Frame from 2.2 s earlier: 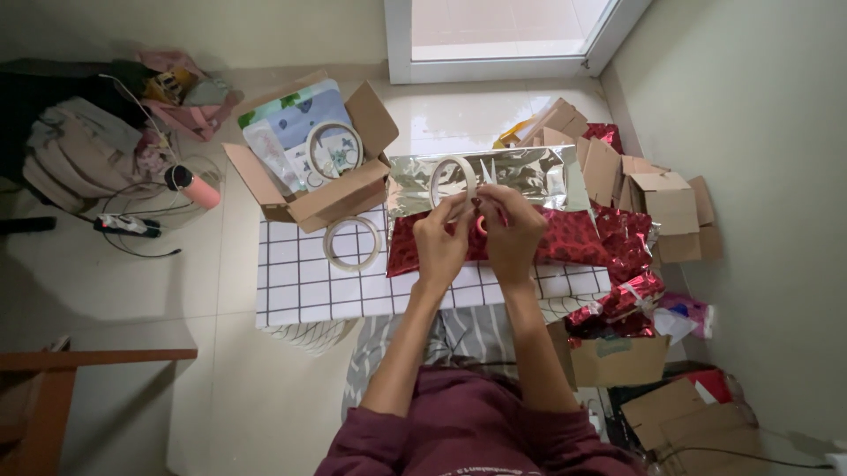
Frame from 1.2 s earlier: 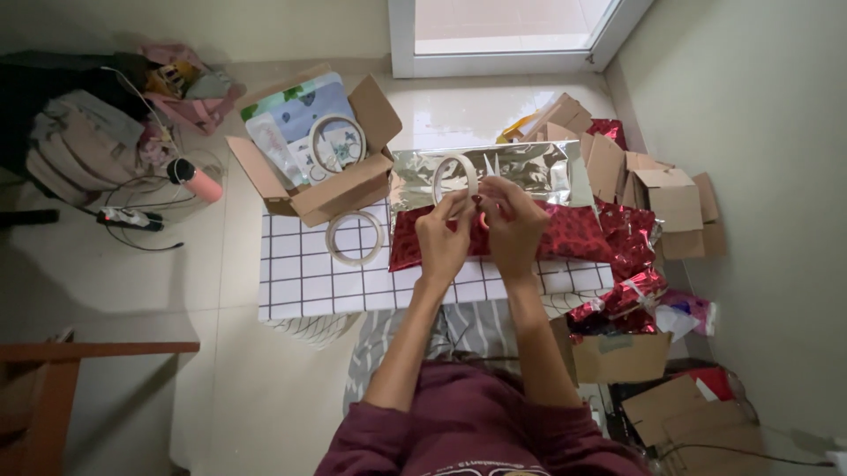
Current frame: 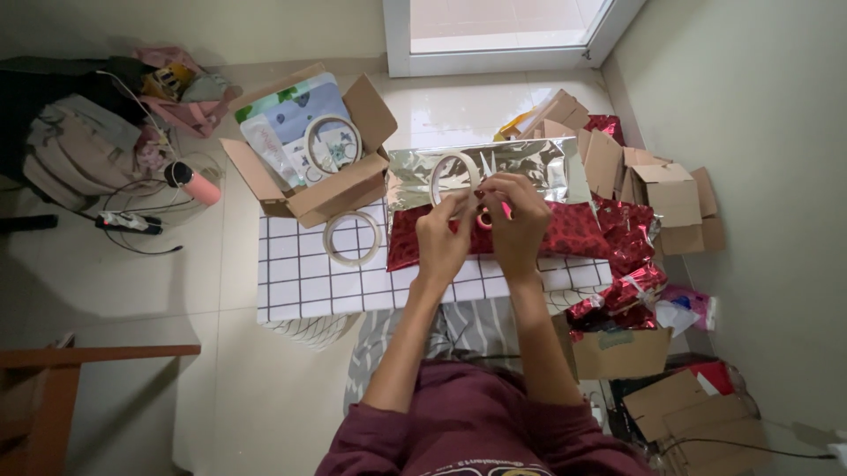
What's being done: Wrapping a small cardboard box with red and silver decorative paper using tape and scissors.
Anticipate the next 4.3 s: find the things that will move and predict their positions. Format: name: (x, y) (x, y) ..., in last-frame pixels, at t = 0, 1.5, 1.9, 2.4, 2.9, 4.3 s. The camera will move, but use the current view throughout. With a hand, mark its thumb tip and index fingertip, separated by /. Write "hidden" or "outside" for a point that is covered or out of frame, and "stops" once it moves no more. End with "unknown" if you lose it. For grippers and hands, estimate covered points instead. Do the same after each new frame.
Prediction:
roll of clear tape: (454, 178) (466, 197) (465, 199) (459, 203) (461, 201) (463, 193)
left hand: (478, 210)/(476, 194) (475, 212)/(480, 203) (480, 206)/(485, 200) (483, 206)/(486, 199) (481, 210)/(482, 193) (482, 195)/(490, 169)
right hand: (479, 187)/(478, 191) (498, 192)/(518, 174) (505, 189)/(524, 180) (508, 192)/(519, 190) (519, 181)/(534, 173) (508, 168)/(511, 152)

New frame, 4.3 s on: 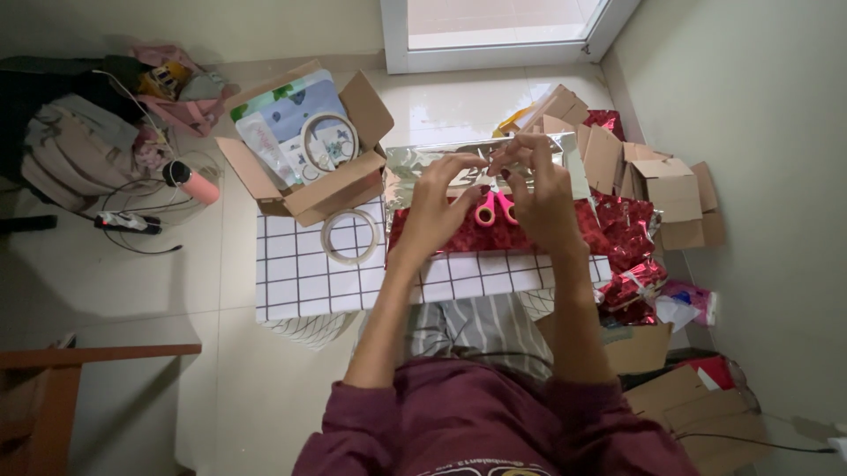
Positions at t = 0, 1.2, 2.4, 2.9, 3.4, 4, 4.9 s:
roll of clear tape: (462, 189) (473, 206) (461, 202) (456, 199) (458, 200) (457, 201) (426, 232)
pink-handled scissors: (494, 193) (494, 193) (518, 186) (541, 199) (522, 199) (520, 198) (512, 203)
left hand: (481, 191)/(489, 164) (485, 205)/(494, 170) (476, 194)/(477, 158) (469, 196)/(475, 160) (475, 200)/(487, 164) (478, 201)/(487, 166) (446, 214)/(443, 154)
right hand: (507, 163)/(510, 148) (522, 161)/(509, 127) (518, 212)/(530, 194) (562, 226)/(552, 194) (542, 225)/(535, 196) (536, 221)/(530, 196) (522, 221)/(519, 199)

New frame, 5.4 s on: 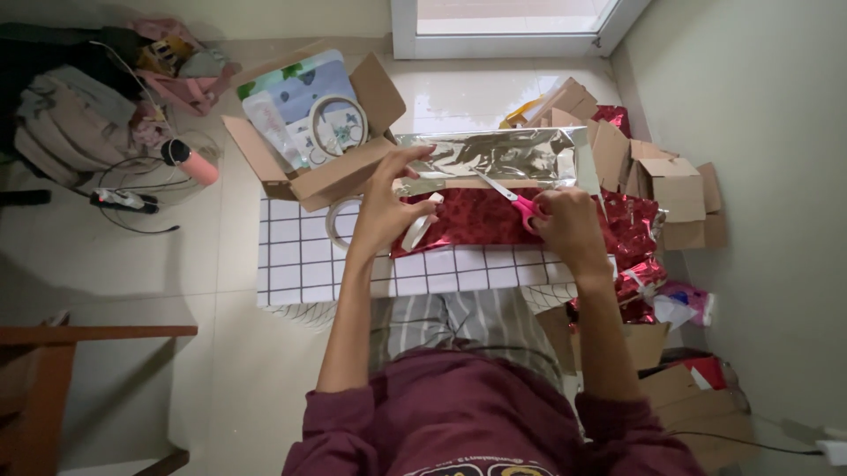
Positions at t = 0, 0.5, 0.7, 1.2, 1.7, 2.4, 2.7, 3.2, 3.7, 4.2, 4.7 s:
roll of clear tape: (421, 223) (408, 238) (402, 238) (405, 242) (412, 241) (414, 239) (417, 240) (418, 246) (446, 225) (473, 198) (488, 195)
left hand: (437, 213)/(435, 147) (423, 224)/(417, 162) (416, 224)/(407, 166) (420, 231)/(400, 169) (426, 223)/(395, 184) (415, 222)/(387, 188) (408, 220)/(385, 188) (413, 228)/(392, 196) (453, 226)/(418, 183) (485, 200)/(474, 168) (487, 198)/(487, 182)
right hand: (534, 220)/(533, 207) (417, 167)/(420, 156) (407, 162)/(406, 161) (407, 164)/(406, 165) (398, 155)/(394, 150) (391, 158)/(393, 148) (393, 160)/(393, 140) (392, 156)/(397, 136) (452, 160)/(452, 144) (461, 229)/(473, 163) (471, 222)/(488, 155)

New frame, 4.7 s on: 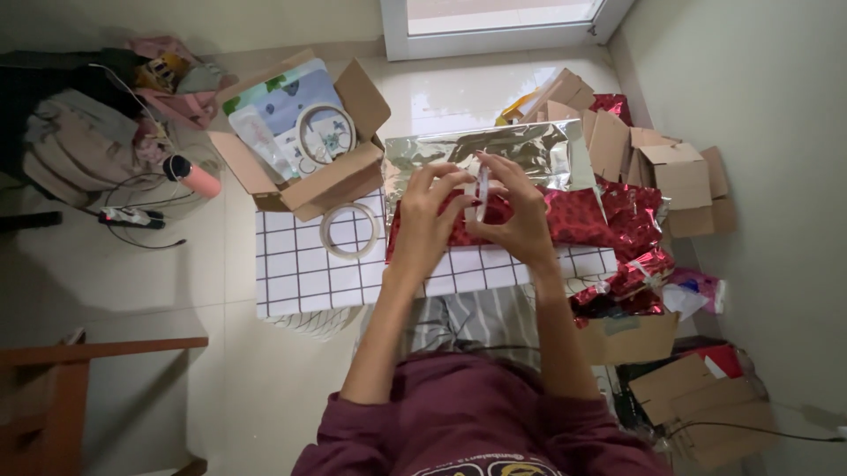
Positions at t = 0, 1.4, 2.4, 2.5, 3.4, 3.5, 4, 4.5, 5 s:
left hand: (477, 198)/(476, 182) (469, 170)/(468, 172) (468, 165)/(464, 168) (470, 167)/(467, 168) (473, 160)/(474, 165) (471, 159)/(473, 164) (474, 174)/(476, 163) (472, 168)/(470, 172) (480, 168)/(477, 169)
right hand: (463, 222)/(475, 154) (461, 217)/(472, 153) (464, 218)/(476, 155) (466, 217)/(478, 155) (468, 214)/(483, 153) (469, 213)/(483, 154) (465, 215)/(484, 152) (467, 214)/(484, 153) (464, 205)/(484, 161)

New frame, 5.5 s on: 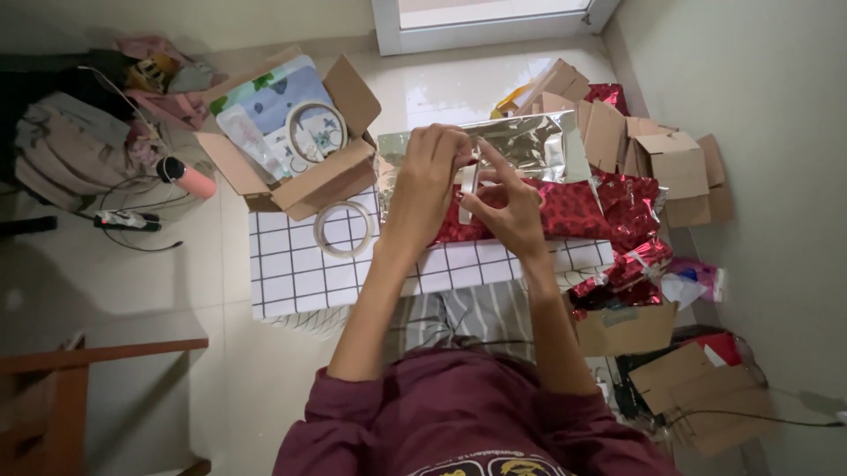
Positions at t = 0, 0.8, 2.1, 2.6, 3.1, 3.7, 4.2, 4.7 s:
roll of clear tape: (468, 192) (464, 208) (465, 201) (463, 197) (455, 204) (457, 190) (451, 188) (448, 187)
pink-handled scissors: (509, 196) (509, 196) (509, 196) (509, 196) (509, 196) (509, 197) (509, 189) (522, 181)
left hand: (470, 151)/(466, 153) (464, 157)/(455, 154) (462, 194)/(457, 145) (463, 187)/(458, 147) (469, 192)/(463, 145) (460, 199)/(459, 143) (456, 199)/(457, 142) (453, 198)/(452, 141)
right hand: (459, 199)/(480, 145) (457, 188)/(468, 158) (444, 186)/(453, 151) (453, 185)/(453, 146) (459, 188)/(465, 135) (524, 212)/(529, 195) (525, 213)/(530, 200) (543, 208)/(529, 173)

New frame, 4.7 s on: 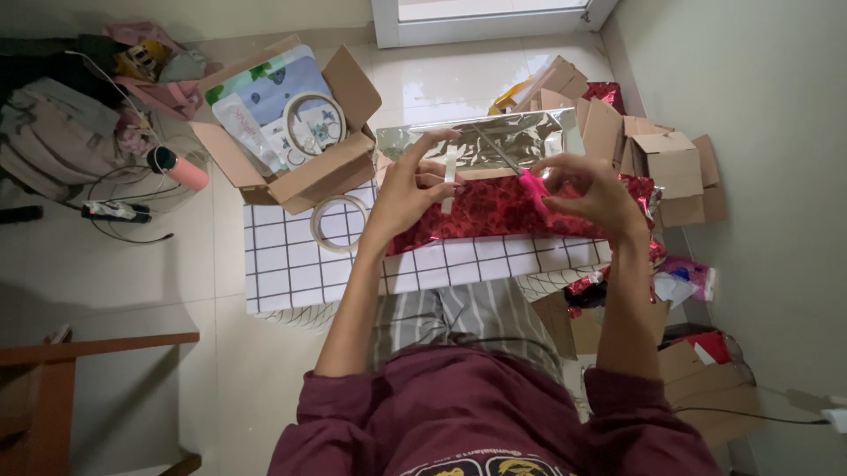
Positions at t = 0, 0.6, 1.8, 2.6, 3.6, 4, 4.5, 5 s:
roll of clear tape: (449, 181) (449, 184) (457, 188) (434, 193) (402, 228) (375, 246) (368, 240) (371, 239)
pink-handled scissors: (524, 176) (514, 179) (516, 174) (511, 191) (505, 198) stops
left hand: (454, 192)/(454, 134) (457, 192)/(461, 134) (471, 193)/(467, 131) (446, 198)/(435, 123) (410, 240)/(402, 172) (377, 246)/(354, 204) (372, 244)/(339, 194) (372, 244)/(349, 192)
right hand: (544, 204)/(531, 168) (534, 207)/(523, 173) (537, 192)/(526, 169) (528, 210)/(522, 189) (396, 158)/(400, 162) (381, 165)/(380, 161) (358, 156)/(352, 148) (359, 152)/(358, 150)

